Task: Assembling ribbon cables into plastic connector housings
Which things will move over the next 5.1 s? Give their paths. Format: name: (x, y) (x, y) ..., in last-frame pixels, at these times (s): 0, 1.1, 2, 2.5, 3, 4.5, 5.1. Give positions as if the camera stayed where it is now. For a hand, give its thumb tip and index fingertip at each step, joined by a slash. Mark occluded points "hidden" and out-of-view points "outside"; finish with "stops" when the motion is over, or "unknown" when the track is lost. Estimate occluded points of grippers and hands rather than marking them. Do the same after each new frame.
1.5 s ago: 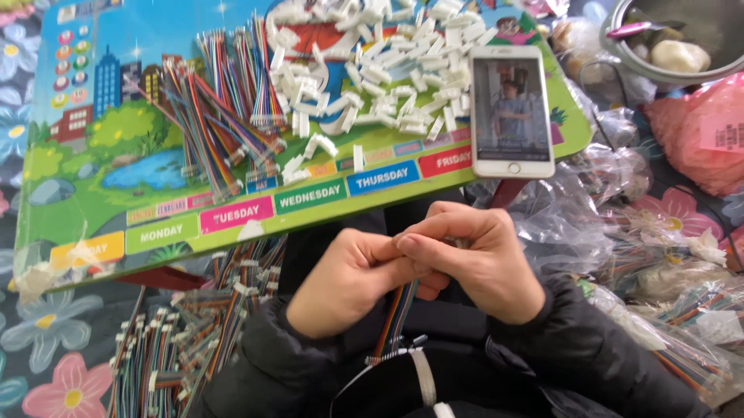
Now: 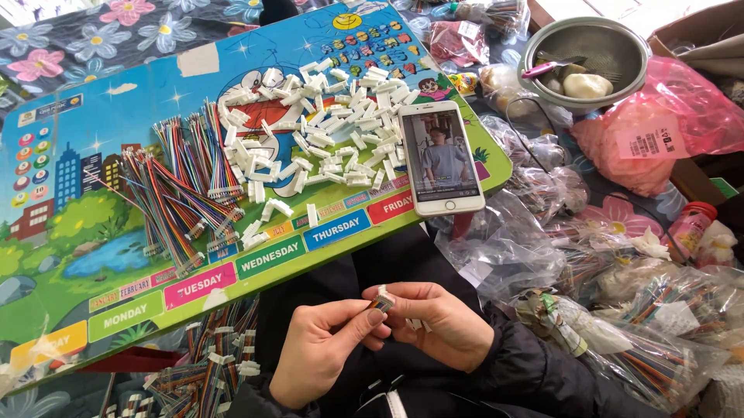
multicolored ribbon cable: (375, 309) (376, 323) (331, 353) (363, 320) (360, 317) (334, 336) (363, 317)
white plastic connector housing: (385, 296) (386, 314) (388, 308) (382, 308) stops
handful of white connector housings: (417, 324) (412, 302) (438, 316) (423, 304) (410, 294) stops
left hand: (377, 317)/(389, 314) (378, 335)/(390, 345) (367, 332)/(374, 346) (365, 331)/(368, 342) (364, 331)/(366, 343) (348, 307)/(357, 313) (361, 331)/(358, 347)
right hand: (389, 302)/(370, 299) (398, 318)/(387, 317) (401, 309)/(387, 309) (396, 309)/(380, 306) (390, 313)/(381, 303) (377, 311)/(373, 302) (387, 311)/(379, 308)

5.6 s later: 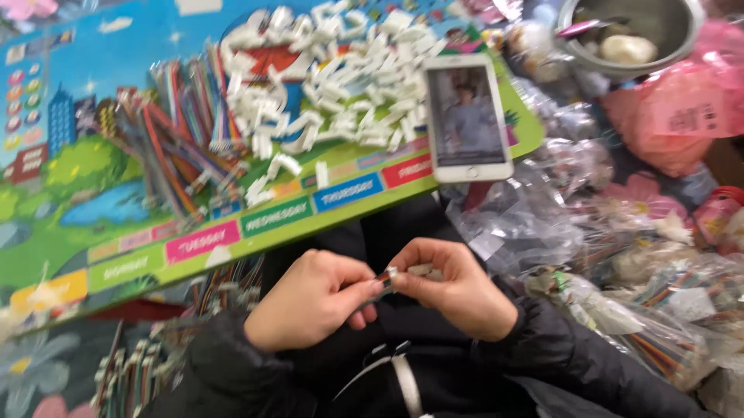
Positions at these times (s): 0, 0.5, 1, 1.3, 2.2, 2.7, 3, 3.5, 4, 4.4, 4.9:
multicolored ribbon cable: (377, 287) (366, 282) (360, 280) (358, 284) hidden hidden hidden hidden hidden hidden hidden
multicolored ribbon cable: hidden hidden hidden hidden hidden (29, 169) outside (292, 242) (347, 210) (327, 238) (337, 275)
handful of white connector housings: (424, 272) (415, 272) (414, 270) (408, 272) hidden hidden hidden (393, 274) (406, 283) (417, 289) (419, 311)
left hand: (376, 293)/(372, 314) (363, 288)/(370, 310) (364, 286)/(355, 302) (366, 292)/(361, 305) (170, 305)/(177, 291) outside outside (277, 243)/(274, 233) (378, 280)/(395, 255) (369, 273)/(386, 263) (292, 234)/(317, 219)
right hand: (399, 283)/(393, 279) (387, 276)/(388, 274) (383, 272)/(383, 269) (380, 274)/(381, 272) (382, 255)/(363, 264) (386, 271)/(370, 279) (380, 281)/(365, 292) (364, 280)/(334, 255) (380, 290)/(394, 311) (386, 308)/(384, 315) (390, 329)/(393, 337)

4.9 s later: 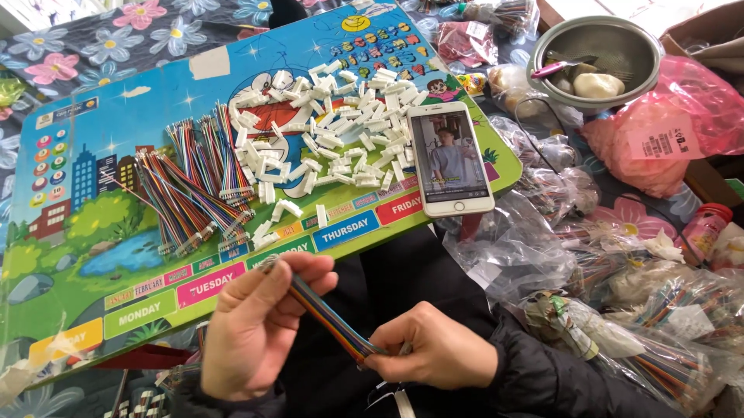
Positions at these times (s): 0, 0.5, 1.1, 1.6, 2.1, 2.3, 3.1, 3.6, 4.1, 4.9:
multicolored ribbon cable: (323, 313) (343, 354) (339, 352) (336, 351) (355, 289) (356, 289) (369, 320) (371, 326) (381, 335) (330, 358)
white plastic connector housing: hidden hidden hidden hidden hidden hidden (377, 314) (376, 314) (386, 329) (385, 317)
handful of white connector housings: (403, 347) hidden hidden hidden hidden hidden (408, 325) (406, 328) (414, 327) (431, 326)
left hand: (281, 275)/(304, 261) (362, 310)/(377, 312) (360, 307)/(373, 294) (359, 306)/(372, 302) (366, 299)/(370, 289) (364, 302)/(374, 297) (367, 328)/(379, 325) (371, 335)/(383, 334) (378, 345)/(392, 346) (369, 341)/(373, 349)
right hand: (375, 366)/(379, 375) (365, 280)/(348, 293) (358, 277)/(346, 292) (367, 270)/(351, 291) (367, 277)/(360, 283) (368, 285)/(361, 292) (389, 297)/(373, 298) (389, 309)/(374, 296) (392, 336)/(381, 334) (394, 324)/(386, 316)

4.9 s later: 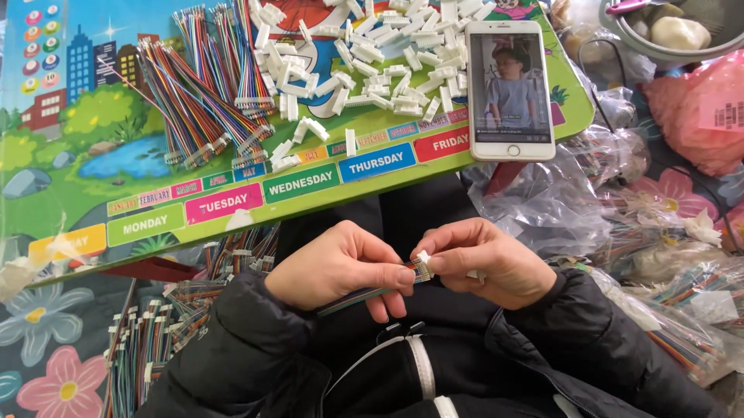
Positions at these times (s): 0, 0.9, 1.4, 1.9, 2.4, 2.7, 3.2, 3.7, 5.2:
multicolored ribbon cable: (363, 295) (358, 295) (395, 267) (354, 294) (394, 268) (350, 299) (389, 259) (387, 267) (345, 249)
white plastic connector housing: (424, 260) (417, 263) (413, 260) (413, 259) (411, 259) (407, 262) (403, 256) (398, 261) (407, 198)
left hand: (407, 283)/(409, 291) (399, 281)/(403, 294) (397, 281)/(399, 293) (400, 278)/(400, 289) (395, 280)/(395, 291) (393, 281)/(395, 291) (391, 274)/(393, 285) (388, 280)/(392, 291) (372, 215)/(387, 206)
right hand: (434, 268)/(425, 259) (431, 275)/(421, 264) (426, 268)/(418, 257) (426, 266)/(417, 256) (419, 268)/(414, 258) (413, 269)/(410, 257) (409, 263)/(407, 252) (403, 268)/(403, 260) (418, 207)/(404, 201)

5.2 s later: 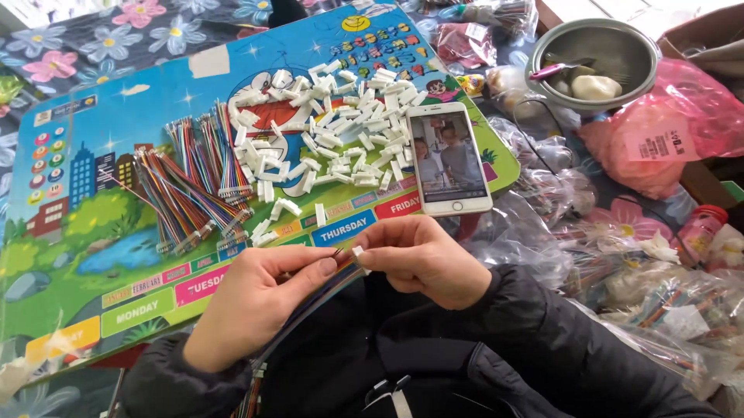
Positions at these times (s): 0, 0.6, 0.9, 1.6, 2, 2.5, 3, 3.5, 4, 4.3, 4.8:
multicolored ribbon cable: (309, 304) (311, 301) (308, 305) (310, 307) (312, 310) (322, 315) (346, 294) (346, 277) (340, 285) (343, 284) (328, 280)
white plastic connector housing: (359, 254) (363, 256) (361, 256) (361, 259) (363, 262) (368, 258) (364, 268) (361, 270) (359, 269) (356, 277) (353, 266)
left hand: (330, 272)/(344, 263) (331, 268)/(343, 266) (330, 272)/(342, 270) (331, 274)/(343, 270) (334, 276)/(345, 271) (344, 286)/(356, 278) (347, 283)/(355, 287) (339, 284)/(343, 307) (341, 286)/(341, 311) (342, 290)/(341, 315) (336, 288)/(331, 301)
right hand: (369, 260)/(357, 257) (373, 259)/(362, 255) (371, 260)/(360, 253) (373, 262)/(361, 259) (373, 263)/(362, 261) (378, 261)/(367, 259) (371, 273)/(365, 270) (367, 275)/(361, 270) (367, 274)/(359, 268) (362, 280)/(356, 276) (364, 268)/(354, 261)

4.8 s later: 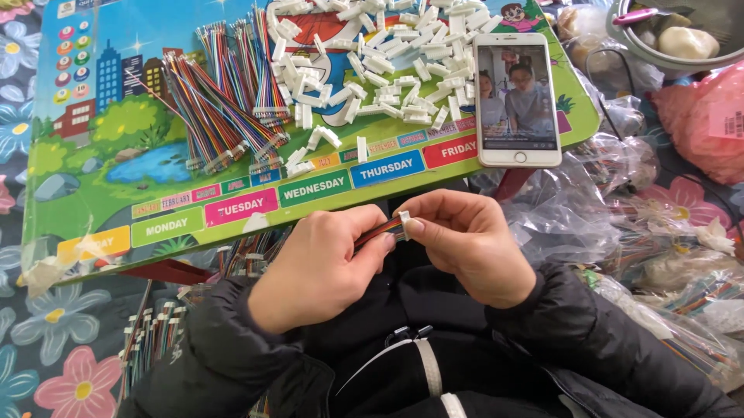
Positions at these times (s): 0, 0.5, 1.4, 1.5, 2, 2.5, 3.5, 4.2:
multicolored ribbon cable: (377, 233) (273, 263) hidden hidden hidden hidden hidden hidden
white plastic connector housing: (405, 222) (296, 245) hidden hidden hidden hidden hidden hidden
multicolored ribbon cable: hidden hidden hidden hidden (369, 139) (328, 149) (332, 195) (380, 274)
handful of white connector housings: hidden hidden (451, 245) hidden hidden hidden hidden (468, 215)
left hand: (385, 243)/(378, 256) (288, 264)/(289, 276) outside (120, 175)/(85, 130) (360, 240)/(315, 177) (376, 214)/(381, 205) (303, 161)/(332, 163) (405, 230)/(413, 249)
right hand: (416, 225)/(405, 216) (413, 212)/(389, 205) (401, 196)/(370, 205) (380, 189)/(336, 210) (385, 207)/(371, 221) (379, 234)/(388, 272) (392, 269)/(371, 276) (409, 215)/(402, 215)

